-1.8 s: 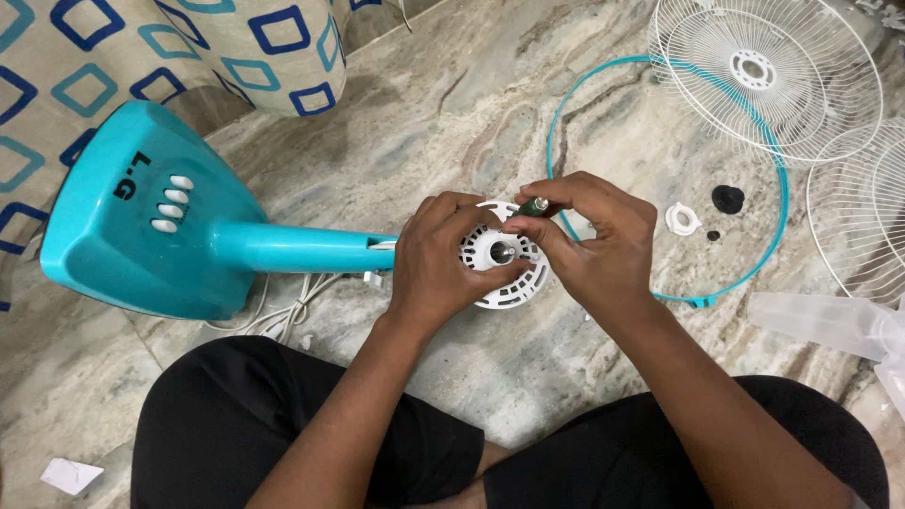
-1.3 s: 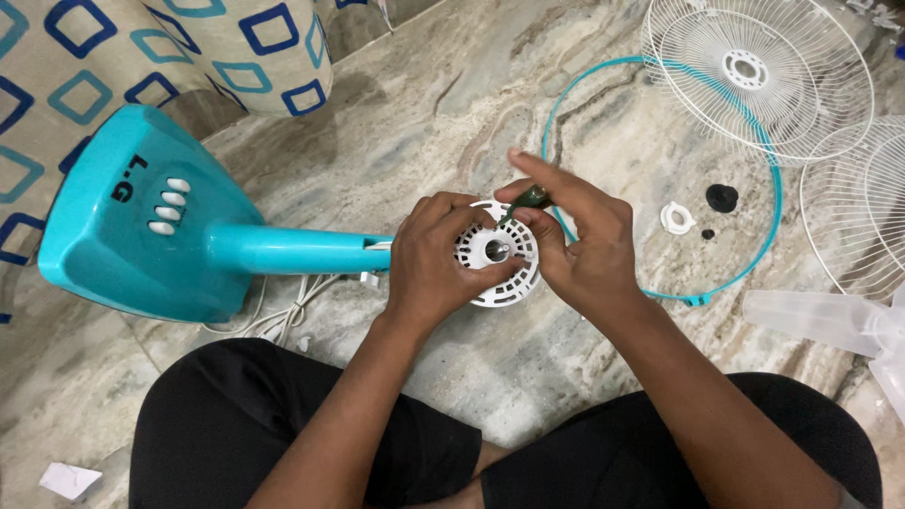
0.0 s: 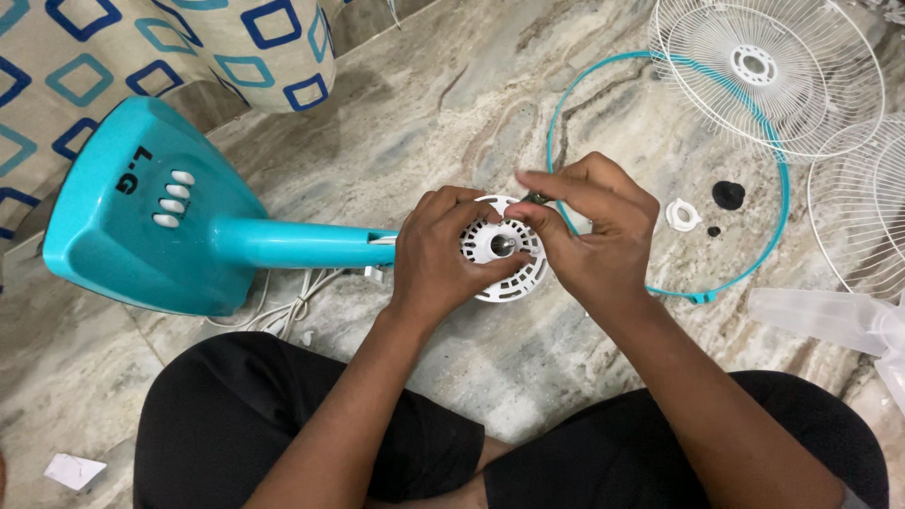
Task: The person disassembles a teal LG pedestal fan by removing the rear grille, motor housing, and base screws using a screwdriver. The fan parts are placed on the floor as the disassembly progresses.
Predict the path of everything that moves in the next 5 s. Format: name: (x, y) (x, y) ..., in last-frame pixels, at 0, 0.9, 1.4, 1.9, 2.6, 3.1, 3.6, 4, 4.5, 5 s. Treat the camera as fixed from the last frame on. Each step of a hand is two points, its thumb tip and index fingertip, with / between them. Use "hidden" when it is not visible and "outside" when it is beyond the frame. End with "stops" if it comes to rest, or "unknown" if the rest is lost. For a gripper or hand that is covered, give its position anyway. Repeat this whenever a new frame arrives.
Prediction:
right hand: (508, 210)/(522, 170) (534, 198)/(529, 172) (498, 224)/(507, 182) (521, 196)/(509, 177) (545, 199)/(518, 180) (525, 204)/(520, 177) (519, 197)/(521, 164) (542, 189)/(527, 167) (521, 198)/(525, 162) (516, 200)/(526, 167)

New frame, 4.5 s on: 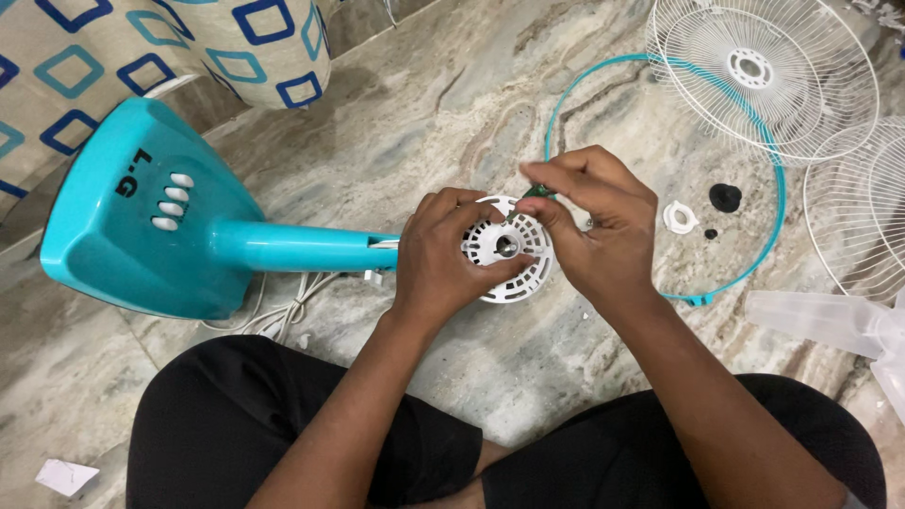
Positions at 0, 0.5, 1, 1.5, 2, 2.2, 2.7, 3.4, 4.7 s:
green-handled screwdriver: (533, 195) (535, 195) (532, 194) (535, 190) (538, 192) (539, 187) (541, 187) (565, 175) (513, 210)
left hand: (527, 265)/(496, 224) (527, 265)/(496, 224) (529, 265)/(495, 224) (529, 266)/(496, 223) (529, 267)/(496, 224) (528, 265)/(497, 222) (528, 266)/(497, 224) (529, 268)/(496, 223) (523, 267)/(497, 200)
right hand: (523, 199)/(527, 163) (518, 202)/(528, 168) (518, 213)/(525, 170) (518, 200)/(528, 158) (515, 197)/(531, 163) (555, 184)/(556, 140) (551, 180)/(548, 141) (558, 177)/(557, 140) (519, 226)/(518, 215)

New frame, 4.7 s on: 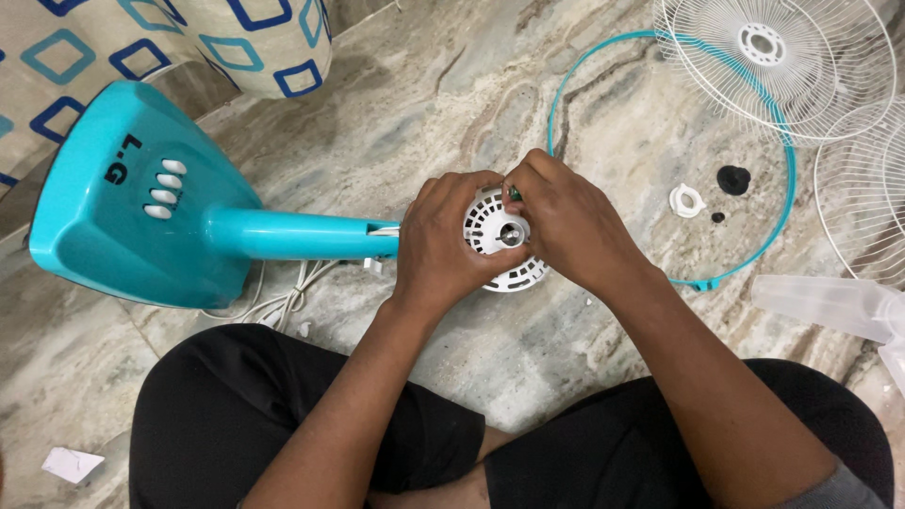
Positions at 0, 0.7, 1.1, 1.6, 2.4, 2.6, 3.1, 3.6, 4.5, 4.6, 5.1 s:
green-handled screwdriver: (515, 194) (533, 182) (534, 182) (544, 181) (640, 185) (627, 191) (625, 192) (626, 168) (562, 254) (562, 248) (562, 241)
small metal screw: hidden hidden (506, 190) (507, 191) (620, 203) (604, 206) (600, 207) (604, 207) hidden hidden hidden
left hand: (525, 251)/(498, 183) (534, 247)/(507, 201) (500, 195)/(497, 190) (511, 203)/(505, 199) (512, 205)/(508, 189) (511, 207)/(507, 188) (509, 208)/(506, 189) (486, 204)/(498, 181) (478, 296)/(485, 153) (475, 293)/(484, 155) (478, 300)/(491, 163)
right hand: (521, 210)/(520, 198) (529, 198)/(521, 193) (528, 196)/(521, 192) (516, 192)/(518, 184) (625, 198)/(624, 196) (612, 203)/(612, 199) (608, 202)/(608, 197) (590, 178)/(591, 168) (507, 303)/(547, 174) (511, 304)/(550, 171) (514, 307)/(540, 182)

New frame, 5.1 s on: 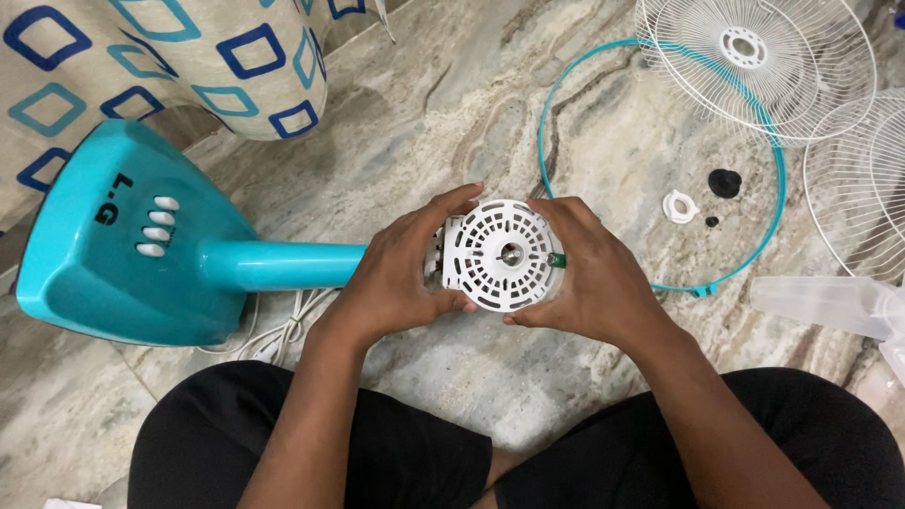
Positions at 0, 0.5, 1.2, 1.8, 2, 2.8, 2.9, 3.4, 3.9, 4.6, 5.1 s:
green-handled screwdriver: (557, 260) (558, 258) (556, 258) (557, 254) (557, 256) (589, 243) (588, 245) (586, 246) (582, 245) (587, 246) (585, 253)
left hand: (475, 326)/(479, 187) (469, 308)/(471, 191) (476, 295)/(471, 211) (462, 285)/(441, 166) (473, 292)/(455, 183) (460, 287)/(467, 208) (459, 286)/(468, 207) (492, 320)/(471, 203) (507, 306)/(473, 203) (507, 302)/(474, 203) (542, 292)/(448, 219)
right hand: (513, 329)/(531, 201) (514, 325)/(532, 199) (512, 327)/(528, 196) (512, 324)/(528, 197) (513, 323)/(525, 199) (526, 274)/(553, 240) (527, 273)/(556, 240) (531, 257)/(554, 251) (529, 256)/(551, 252) (532, 254)/(548, 260) (524, 261)/(542, 267)

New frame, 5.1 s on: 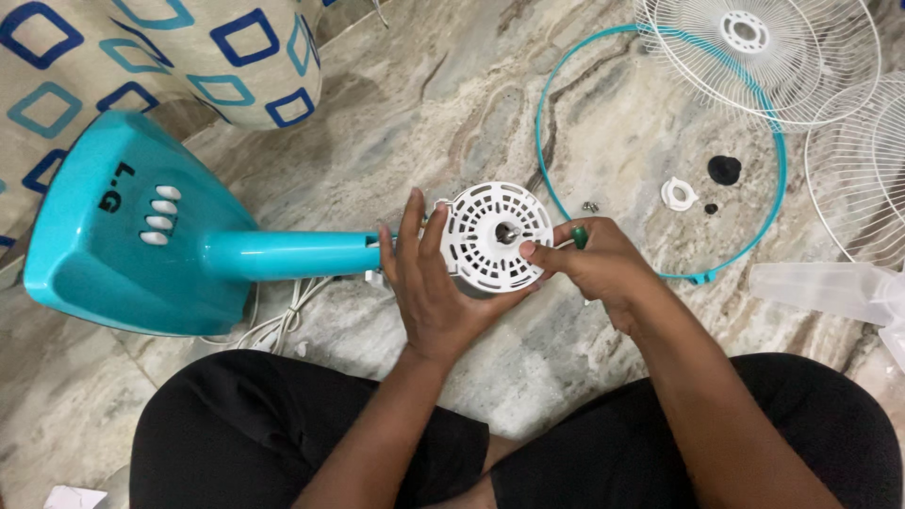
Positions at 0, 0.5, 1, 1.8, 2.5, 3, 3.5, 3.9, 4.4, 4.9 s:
green-handled screwdriver: (581, 245) (579, 250) (590, 248) (586, 224) (590, 226) (586, 230) (578, 240) (600, 225) (580, 214) (581, 213)
right hand: (519, 253)/(538, 260) (518, 251)/(541, 260) (544, 238)/(556, 236) (592, 193)/(592, 198) (568, 205)/(617, 215) (564, 217)/(614, 232) (569, 218)/(581, 216) (590, 184)/(609, 207) (546, 207)/(555, 235) (543, 218)/(549, 221)

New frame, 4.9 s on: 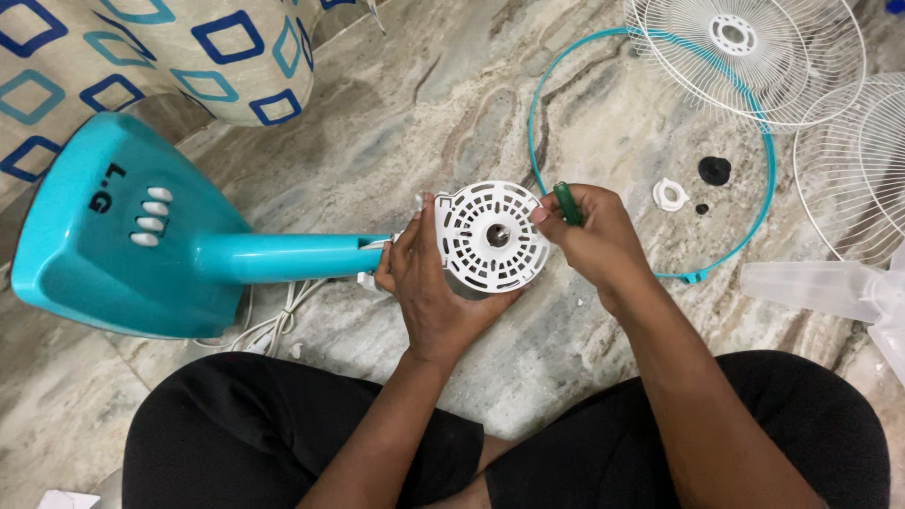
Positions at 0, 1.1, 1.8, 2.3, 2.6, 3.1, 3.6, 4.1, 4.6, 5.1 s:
green-handled screwdriver: (570, 211) (580, 204) (594, 191) (595, 191) (606, 190) (640, 209) (700, 195) (676, 196) (615, 183) (614, 163)
round white slotted motor cover: (493, 236) (506, 229) (513, 216) (512, 217) (516, 212) (556, 169) (652, 164) (619, 172) (619, 155) (626, 126)
left hand: (527, 286)/(424, 199) (534, 299)/(430, 200) (535, 297)/(453, 200) (537, 298)/(457, 190) (519, 282)/(491, 214) (503, 257)/(490, 232) (506, 257)/(489, 209) (507, 256)/(487, 201) (509, 258)/(488, 202) (511, 261)/(486, 194)
right hand: (533, 216)/(539, 219) (549, 195)/(543, 206) (560, 182)/(552, 193) (560, 187)/(551, 198) (568, 183)/(559, 194) (616, 172)/(608, 174) (674, 179)/(669, 191) (665, 189)/(663, 195) (614, 196)/(616, 186) (610, 175)/(607, 165)

